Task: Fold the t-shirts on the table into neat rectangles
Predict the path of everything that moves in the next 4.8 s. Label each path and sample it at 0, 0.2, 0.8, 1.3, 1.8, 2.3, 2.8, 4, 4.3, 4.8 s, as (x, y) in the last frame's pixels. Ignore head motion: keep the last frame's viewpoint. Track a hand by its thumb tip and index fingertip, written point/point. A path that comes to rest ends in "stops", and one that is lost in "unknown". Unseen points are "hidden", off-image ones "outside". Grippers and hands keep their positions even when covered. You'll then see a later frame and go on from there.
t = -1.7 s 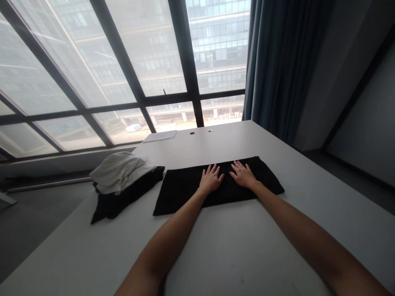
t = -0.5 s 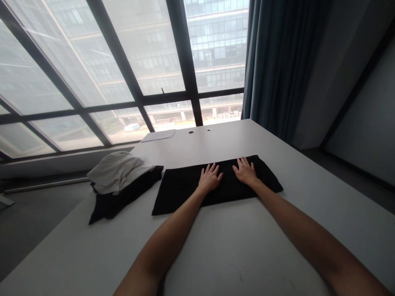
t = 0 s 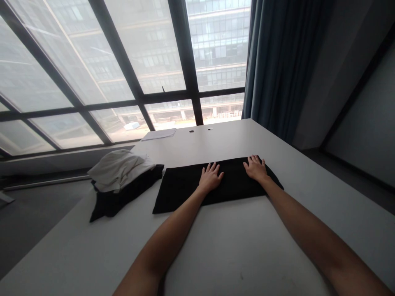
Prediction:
black t-shirt: (220, 183) (220, 183) (220, 183) (220, 183) (221, 183) (221, 183) (220, 182) (208, 181) (195, 181) (187, 186)
left hand: (224, 173)/(219, 164) (223, 171)/(217, 163) (189, 164)/(187, 161) (183, 166)/(179, 163) (223, 175)/(220, 167) (223, 175)/(220, 167) (224, 174)/(222, 166) (211, 159)/(203, 148) (191, 157)/(192, 148) (170, 178)/(172, 169)

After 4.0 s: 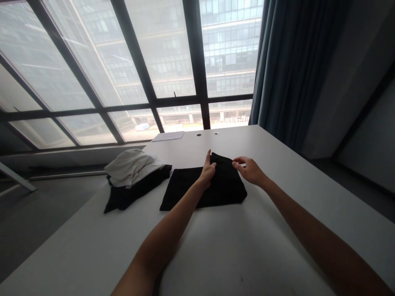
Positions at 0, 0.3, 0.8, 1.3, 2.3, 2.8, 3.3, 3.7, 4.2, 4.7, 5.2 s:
black t-shirt: (213, 183) (201, 182) (193, 187) stops
left hand: (217, 162)/(209, 151) (198, 159)/(200, 151) (177, 178)/(179, 170) (174, 180)/(177, 171) (175, 177)/(174, 167) (192, 183)/(192, 173) (193, 183)/(192, 173) (188, 176)/(187, 169) (184, 177)/(184, 170) (198, 183)/(198, 175) (187, 176)/(187, 171)
right hand: (233, 163)/(232, 162) (216, 192)/(214, 169) (223, 201)/(212, 186) (220, 201)/(208, 189) (219, 201)/(206, 191) (220, 201)/(205, 194) (201, 174)/(204, 166) (206, 172)/(210, 166) (198, 185)/(200, 175) (202, 183)/(201, 175) (202, 183)/(201, 177)

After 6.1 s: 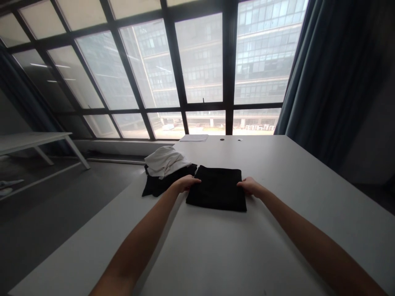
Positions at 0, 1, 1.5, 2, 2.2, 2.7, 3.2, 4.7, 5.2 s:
black t-shirt: (217, 188) (306, 173) (307, 172) (312, 172) (310, 171) (314, 173) stops
left hand: (204, 181)/(199, 182) (288, 166)/(280, 156) (292, 167)/(281, 157) (295, 164)/(287, 155) (296, 160)/(293, 153) (291, 163)/(290, 158) (270, 154)/(267, 150) (226, 191)/(229, 184) (226, 192)/(230, 185)
right hand: (237, 185)/(239, 186) (325, 170)/(324, 169) (332, 172)/(337, 174) (343, 170)/(343, 171) (332, 169)/(334, 166) (292, 181)/(293, 170) (271, 182)/(271, 175) (241, 188)/(241, 181) (241, 189)/(241, 182)

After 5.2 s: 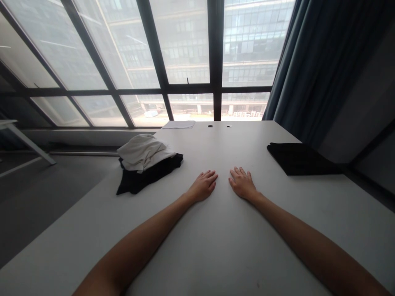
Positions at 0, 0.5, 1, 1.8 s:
left hand: (215, 183)/(219, 175) (215, 184)/(219, 177) (170, 151)/(161, 141) (161, 160)/(153, 152)

